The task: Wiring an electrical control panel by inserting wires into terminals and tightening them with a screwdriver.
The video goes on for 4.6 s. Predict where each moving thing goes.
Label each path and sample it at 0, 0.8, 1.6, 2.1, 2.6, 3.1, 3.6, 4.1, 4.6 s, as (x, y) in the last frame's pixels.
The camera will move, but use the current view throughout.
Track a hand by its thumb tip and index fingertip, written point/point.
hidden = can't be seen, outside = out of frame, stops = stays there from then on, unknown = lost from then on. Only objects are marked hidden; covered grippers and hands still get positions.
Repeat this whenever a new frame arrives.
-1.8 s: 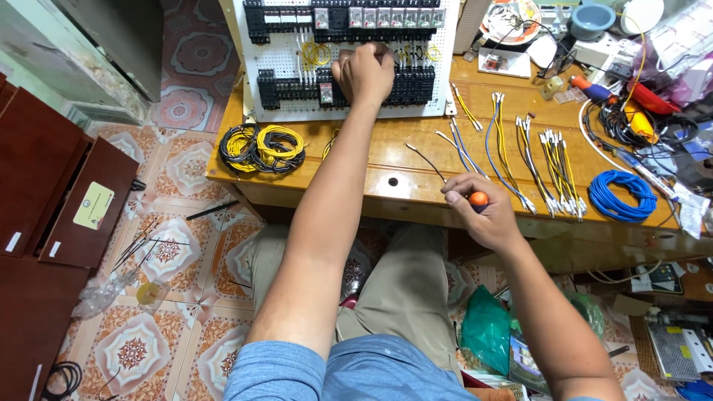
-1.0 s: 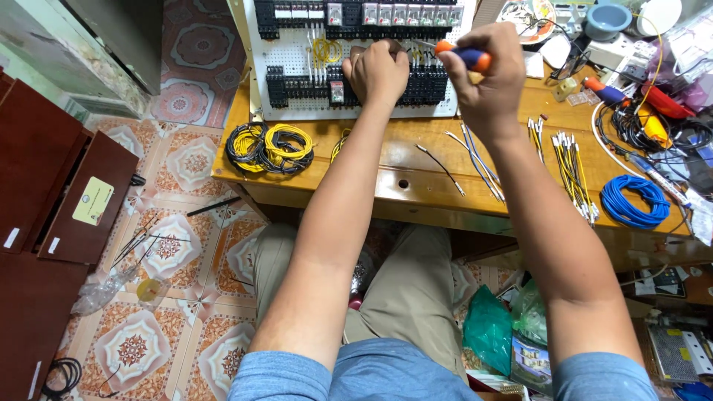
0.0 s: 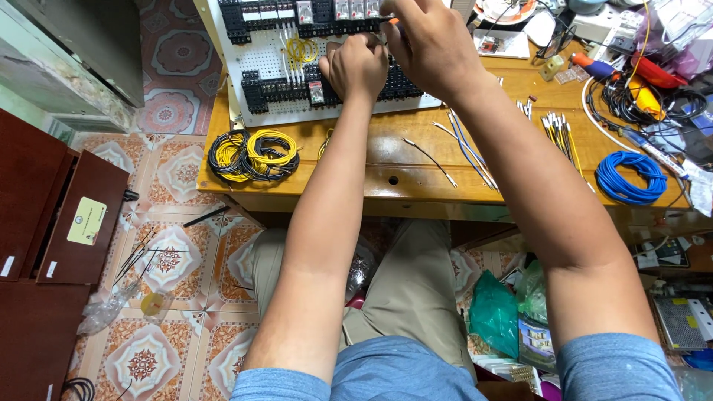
orange and blue screwdriver: (394, 21) (399, 26) hidden hidden hidden (396, 27) (392, 23) (423, 12) (443, 70)
left hand: (379, 41)/(380, 62) (378, 47)/(383, 56) (373, 47)/(381, 54) (372, 47)/(379, 57) (375, 41)/(379, 51) (377, 33)/(380, 52) (381, 30)/(380, 46) stops

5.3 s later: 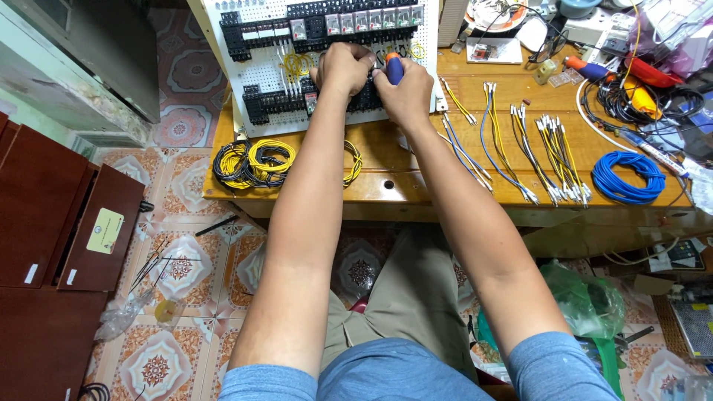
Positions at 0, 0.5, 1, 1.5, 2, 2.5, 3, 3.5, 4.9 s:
orange and blue screwdriver: (394, 74) (391, 73) (392, 85) (394, 79) (385, 77) (392, 88) (393, 85) (395, 84) (452, 106)
right hand: (375, 70)/(388, 80) (375, 66)/(386, 84) (378, 66)/(380, 72) (376, 72)/(384, 74) (374, 71)/(383, 77) (374, 70)/(379, 77) (374, 72)/(377, 76) (375, 71)/(378, 75) (427, 88)/(429, 91)

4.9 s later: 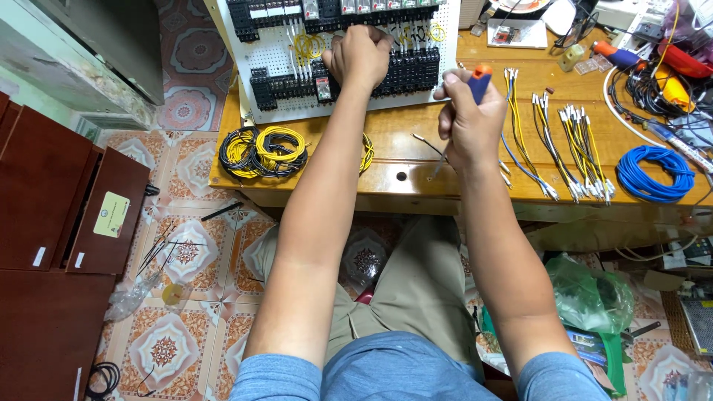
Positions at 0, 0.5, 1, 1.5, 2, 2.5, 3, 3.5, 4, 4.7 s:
orange and blue screwdriver: (474, 96) (482, 123) (473, 125) (489, 112) (498, 128) (473, 95) (428, 74) (413, 68) (419, 63) (412, 70)
right hand: (448, 75)/(449, 79) (458, 102)/(458, 104) (450, 108)/(451, 112) (470, 95)/(461, 90) (481, 113)/(478, 104) (460, 95)/(475, 82) (417, 74)/(428, 66) (403, 68)/(417, 63) (416, 74)/(417, 64) (415, 78)/(417, 61)

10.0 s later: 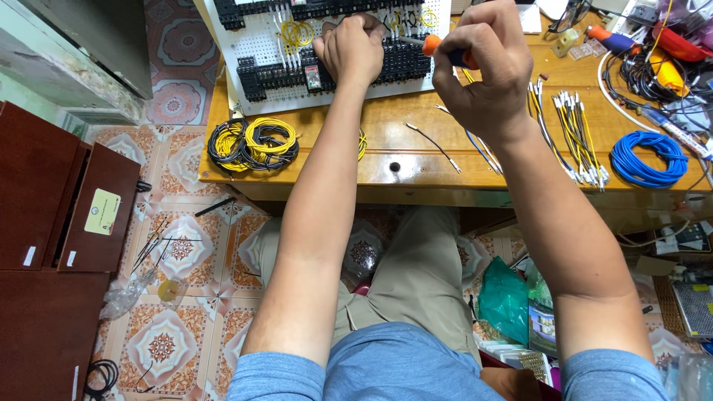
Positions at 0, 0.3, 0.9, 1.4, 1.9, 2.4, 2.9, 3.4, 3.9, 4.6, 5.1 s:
orange and blue screwdriver: (443, 50) (425, 53) (411, 51) (387, 53) (388, 53) (389, 53) (389, 53) (390, 49) (391, 47) (402, 66) (398, 160)
right hand: (444, 43)/(448, 49) (423, 48)/(427, 50) (408, 51)/(412, 51) (383, 64)/(401, 53) (388, 67)/(394, 45) (391, 50)/(397, 42) (384, 53)/(399, 38) (386, 46)/(403, 39) (384, 52)/(403, 29) (392, 62)/(405, 58) (393, 132)/(400, 147)

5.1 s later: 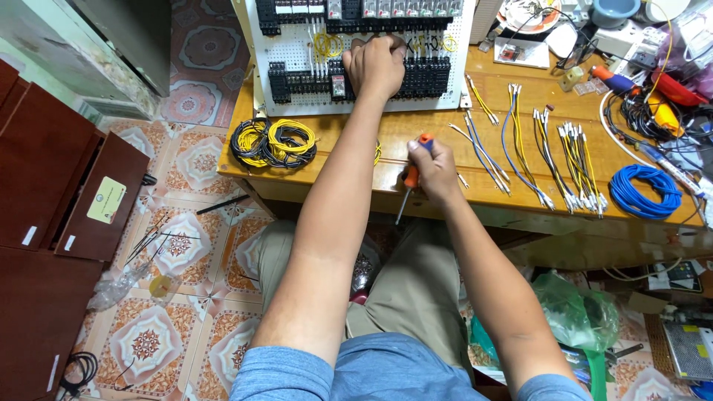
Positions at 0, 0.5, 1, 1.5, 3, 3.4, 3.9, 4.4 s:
orange and blue screwdriver: (414, 170) (423, 172) (424, 171) (424, 171) (428, 170) (453, 148) (464, 46) (451, 31)
left hand: (400, 53)/(402, 53) (403, 49)/(402, 50) (407, 41)/(405, 47) (402, 46)/(402, 54) (408, 41)/(400, 55) (408, 46)/(401, 52) (412, 48)/(403, 51) (414, 47)/(405, 51)
right hand: (412, 143)/(418, 158) (420, 146)/(425, 160) (422, 145)/(425, 157) (424, 144)/(425, 157) (429, 144)/(429, 158) (475, 125)/(464, 134) (461, 42)/(474, 37) (443, 28)/(457, 20)

